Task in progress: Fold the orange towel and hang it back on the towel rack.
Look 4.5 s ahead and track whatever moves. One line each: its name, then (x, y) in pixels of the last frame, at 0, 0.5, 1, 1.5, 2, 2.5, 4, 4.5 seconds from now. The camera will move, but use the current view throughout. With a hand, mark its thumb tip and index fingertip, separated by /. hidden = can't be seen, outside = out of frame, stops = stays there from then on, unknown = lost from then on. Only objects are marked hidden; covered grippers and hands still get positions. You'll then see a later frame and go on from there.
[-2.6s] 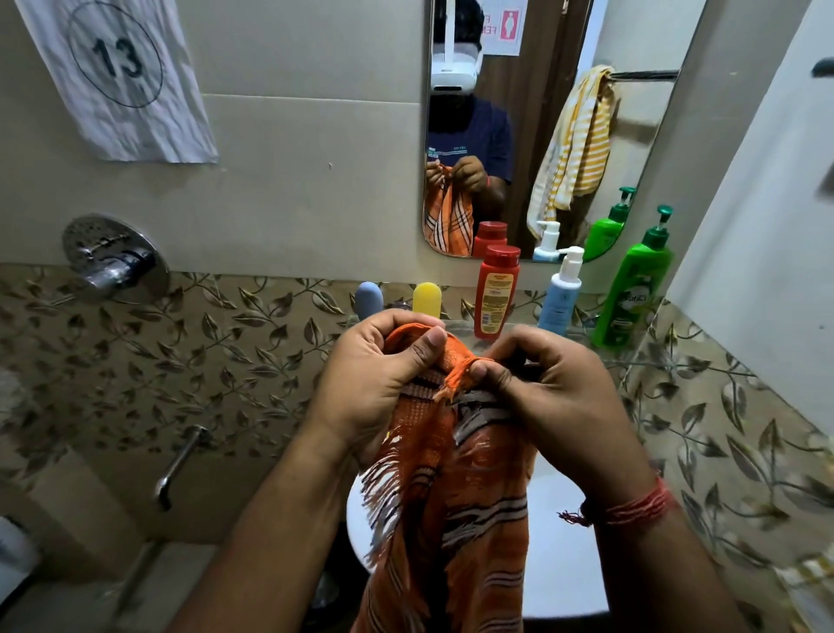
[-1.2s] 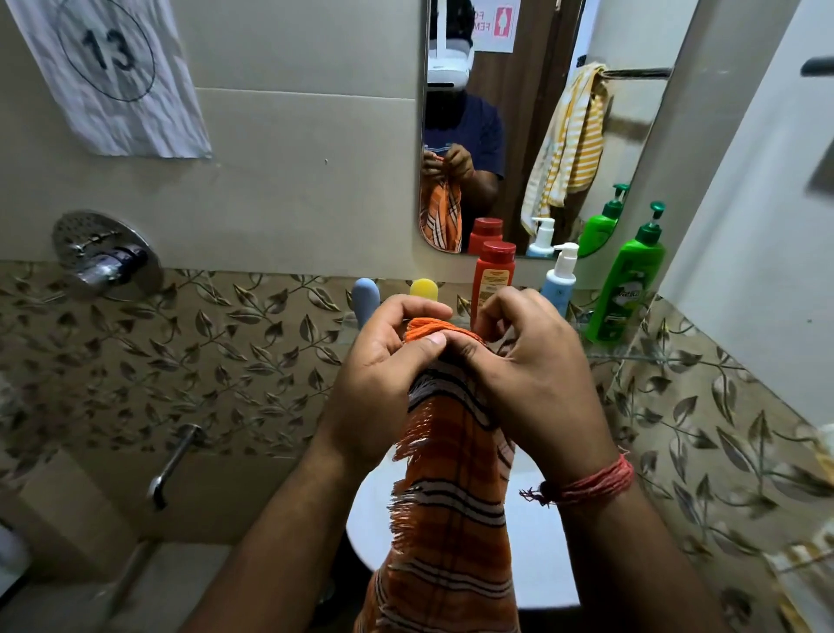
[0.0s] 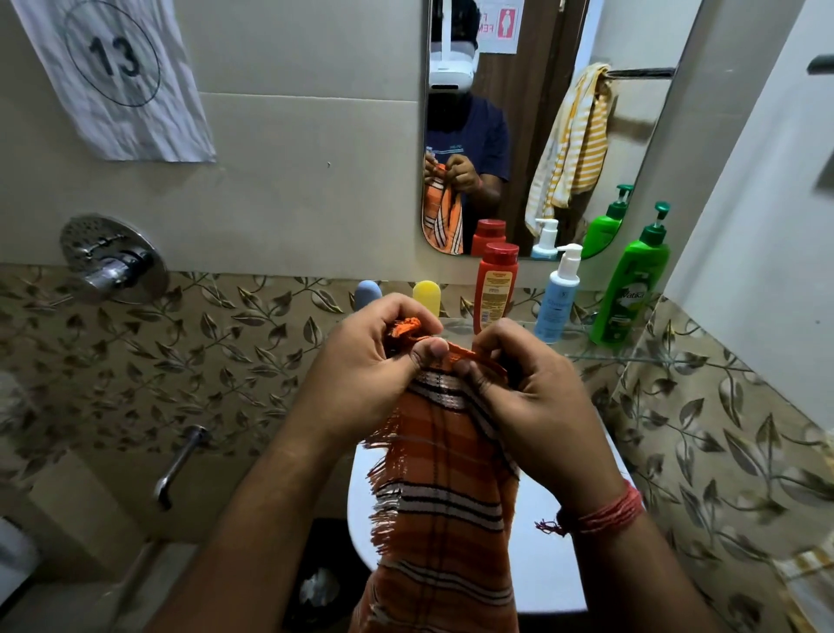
orange striped towel: (443, 496) (426, 497) (411, 483) (397, 483) (397, 483) (405, 466) (409, 518) (422, 560)
left hand: (448, 343)/(443, 327) (443, 319)/(440, 306) (405, 275)/(399, 270) (373, 245)/(374, 241) (385, 245)/(386, 240) (310, 231)/(314, 231) (304, 243)/(304, 242) (298, 285)/(298, 284)
right hand: (459, 366)/(473, 370) (441, 405)/(430, 414) (439, 416)/(453, 444) (437, 418)/(444, 431) (445, 420)/(444, 425) (452, 404)/(458, 430) (477, 434)/(487, 449) (505, 474)/(503, 483)

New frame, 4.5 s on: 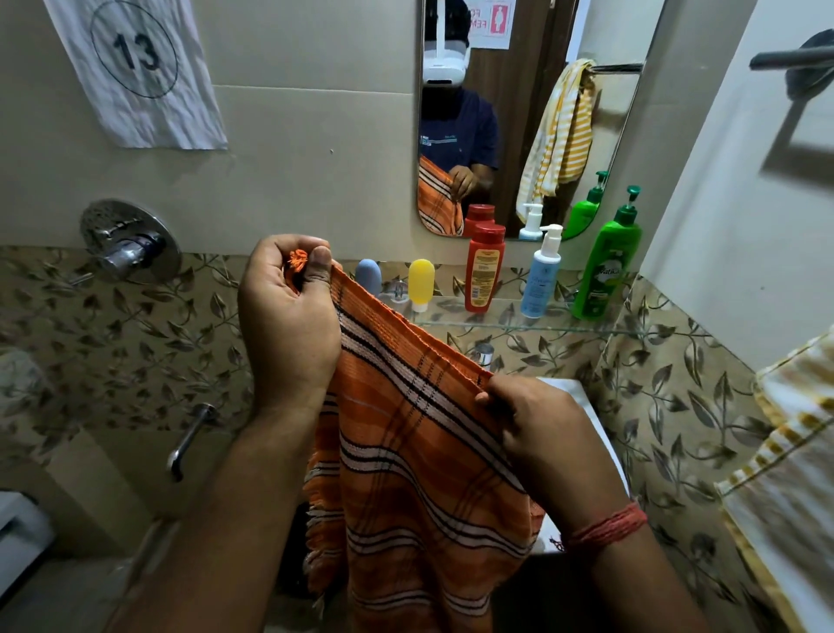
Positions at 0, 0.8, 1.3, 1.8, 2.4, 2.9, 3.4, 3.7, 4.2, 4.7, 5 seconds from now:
orange striped towel: (417, 463) (418, 471) (417, 459) (433, 429) (460, 435) (454, 433) (423, 418) (417, 419) (409, 407) (412, 400) (412, 409)
left hand: (316, 242)/(316, 241) (296, 239)/(300, 241) (305, 230)/(309, 230) (400, 249)/(408, 263) (494, 335)/(487, 336) (478, 318)/(474, 335) (432, 268)/(430, 291) (416, 261)/(416, 287) (389, 236)/(395, 264) (369, 234)/(376, 261) (369, 240)/(371, 269)
right hand: (487, 407)/(484, 412) (469, 412)/(485, 420) (459, 405)/(493, 427) (496, 323)/(503, 358) (485, 324)/(507, 354) (484, 331)/(507, 359) (467, 341)/(467, 378) (454, 346)/(459, 377) (449, 366)/(461, 397) (471, 347)/(490, 387) (463, 365)/(498, 398)

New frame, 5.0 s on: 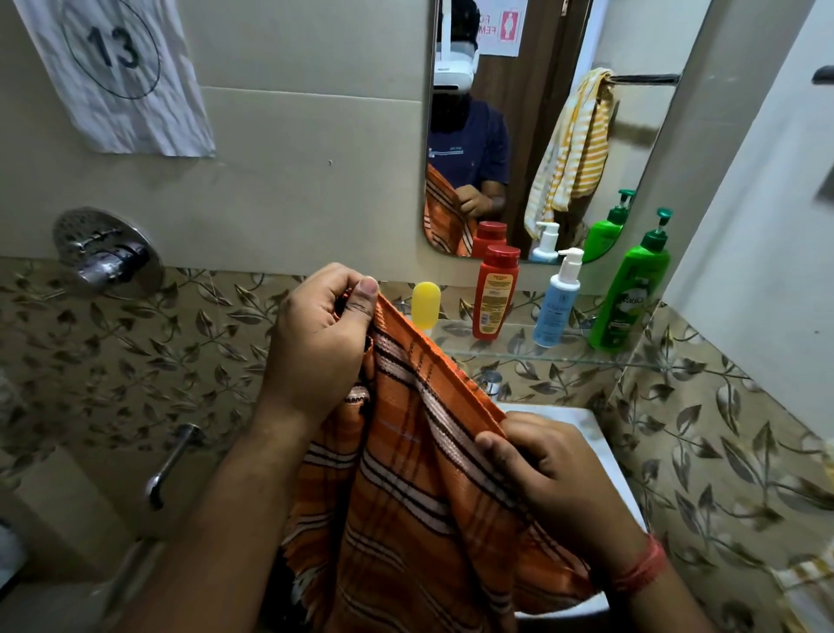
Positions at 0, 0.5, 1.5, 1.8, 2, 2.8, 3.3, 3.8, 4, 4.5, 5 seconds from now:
orange striped towel: (417, 489) (422, 498) (424, 494) (452, 525) (458, 532) (427, 494) (409, 494) (398, 465) (393, 471) (416, 489) (453, 551)
left hand: (369, 277)/(371, 311) (355, 276)/(385, 308) (337, 294)/(337, 304) (499, 407)/(498, 395) (502, 411)/(498, 411) (421, 323)/(419, 339) (425, 312)/(423, 330) (326, 288)/(327, 298) (303, 295)/(307, 304) (306, 302)/(310, 312) (342, 316)/(347, 317)
right hand: (479, 430)/(520, 468) (499, 443)/(526, 479) (492, 414)/(534, 455) (476, 411)/(514, 452) (484, 412)/(508, 455) (502, 394)/(515, 424) (465, 433)/(491, 457) (535, 416)/(545, 426) (556, 421)/(591, 437) (594, 413)/(596, 428) (684, 491)/(637, 447)

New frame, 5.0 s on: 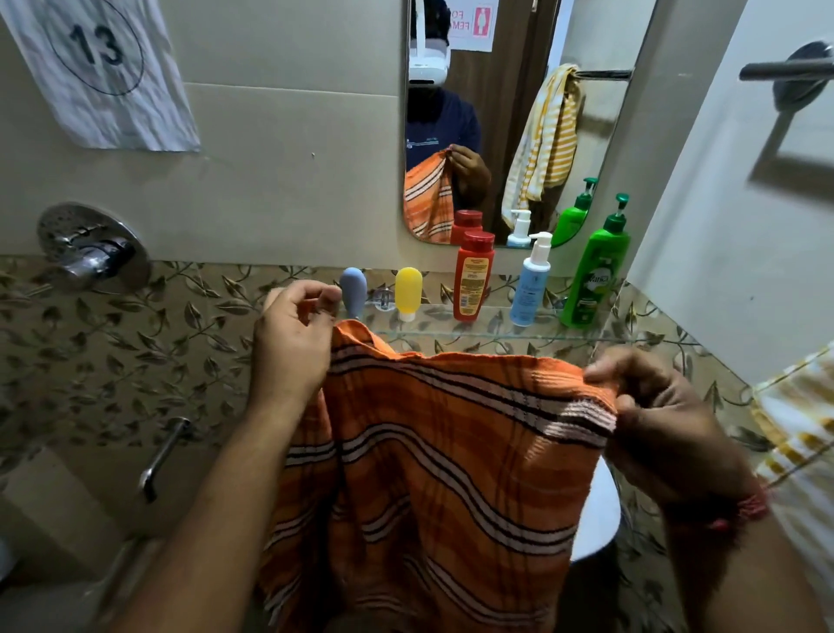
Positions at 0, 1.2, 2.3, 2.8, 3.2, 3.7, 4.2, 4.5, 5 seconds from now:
orange striped towel: (437, 483) (451, 504) (456, 444) (425, 424) (396, 419) (381, 421) (381, 424) (401, 420) (421, 426)
left hand: (332, 294)/(336, 295) (451, 347)/(447, 317) (461, 313)/(479, 321) (375, 261)/(391, 265) (293, 247)/(318, 254) (260, 244)/(283, 250) (247, 247)/(273, 254) (247, 250)/(268, 258) (257, 261)/(281, 269)
right hand: (614, 407)/(581, 380) (482, 384)/(479, 389) (467, 315)/(490, 333) (445, 373)/(454, 381) (473, 409)/(486, 423) (471, 436)/(503, 446) (498, 405)/(507, 422) (531, 377)/(563, 400) (553, 352)/(552, 376)

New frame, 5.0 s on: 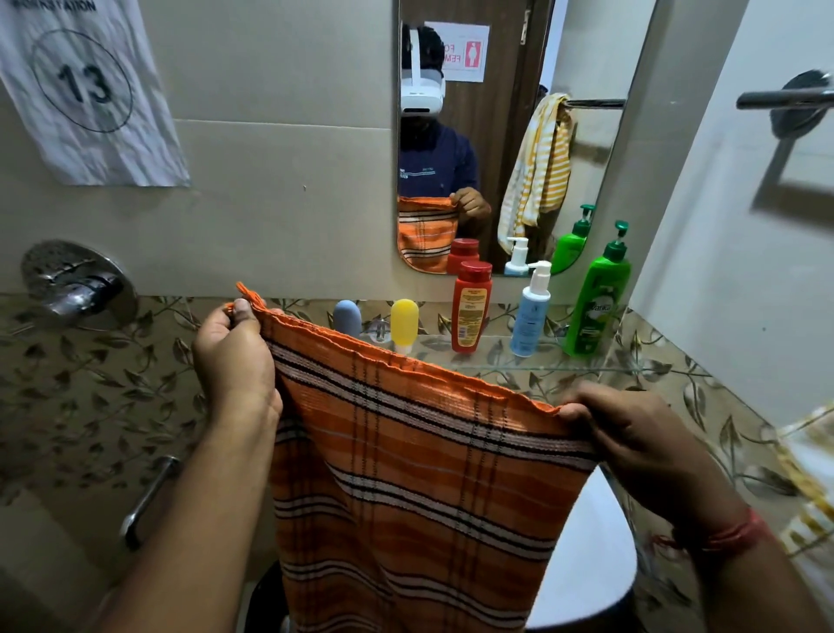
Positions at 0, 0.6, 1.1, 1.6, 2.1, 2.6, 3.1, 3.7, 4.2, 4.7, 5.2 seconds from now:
orange striped towel: (417, 483) (428, 476) (453, 474) (463, 472) (478, 468) (446, 484) (455, 496) (427, 488) (453, 491) (465, 507) (500, 496)
left hand: (242, 301)/(267, 309) (237, 299)/(266, 309) (246, 296)/(271, 310) (256, 289)/(280, 303) (266, 286)/(284, 303) (355, 306)/(375, 320) (417, 320)/(443, 323) (381, 313)/(398, 312) (374, 292)/(389, 288) (374, 289)/(387, 276) (456, 378)/(456, 340)
right hand: (560, 403)/(560, 426) (579, 361)/(566, 349) (593, 342)/(581, 337) (651, 362)/(631, 345) (674, 329)/(662, 339) (483, 351)/(479, 356) (433, 346)/(442, 290) (457, 414)/(465, 387) (521, 347)/(517, 345) (551, 327)/(556, 284) (586, 321)/(582, 278)

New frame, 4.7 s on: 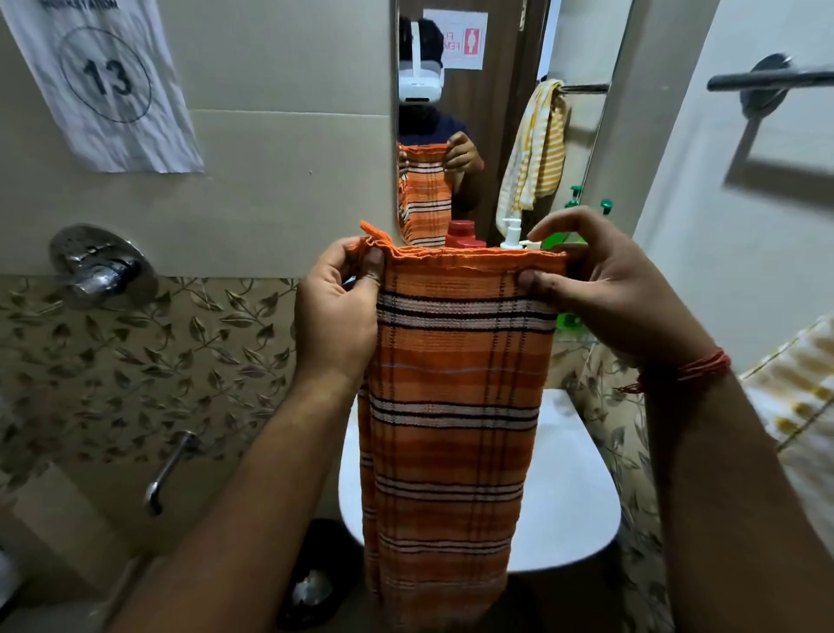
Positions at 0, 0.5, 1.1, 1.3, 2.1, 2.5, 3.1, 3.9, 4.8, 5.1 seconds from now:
orange striped towel: (453, 431) (483, 422) (464, 463) (439, 449) (445, 473) (448, 450) (447, 433) (447, 402) (560, 265) (726, 172)
left hand: (376, 252)/(387, 240) (446, 325)/(446, 294) (427, 340)/(419, 306) (418, 340)/(422, 314) (426, 342)/(380, 316) (428, 357)/(388, 309) (406, 333)/(398, 333) (419, 306)/(415, 281) (528, 153)/(535, 118) (687, 20)/(688, 3)
right hand: (525, 279)/(531, 244) (554, 273)/(555, 240) (522, 359)/(500, 314) (498, 353)/(491, 319) (498, 379)/(520, 313) (508, 366)/(534, 334) (518, 350)/(527, 338) (508, 321)/(524, 276) (671, 128)/(666, 119) outside

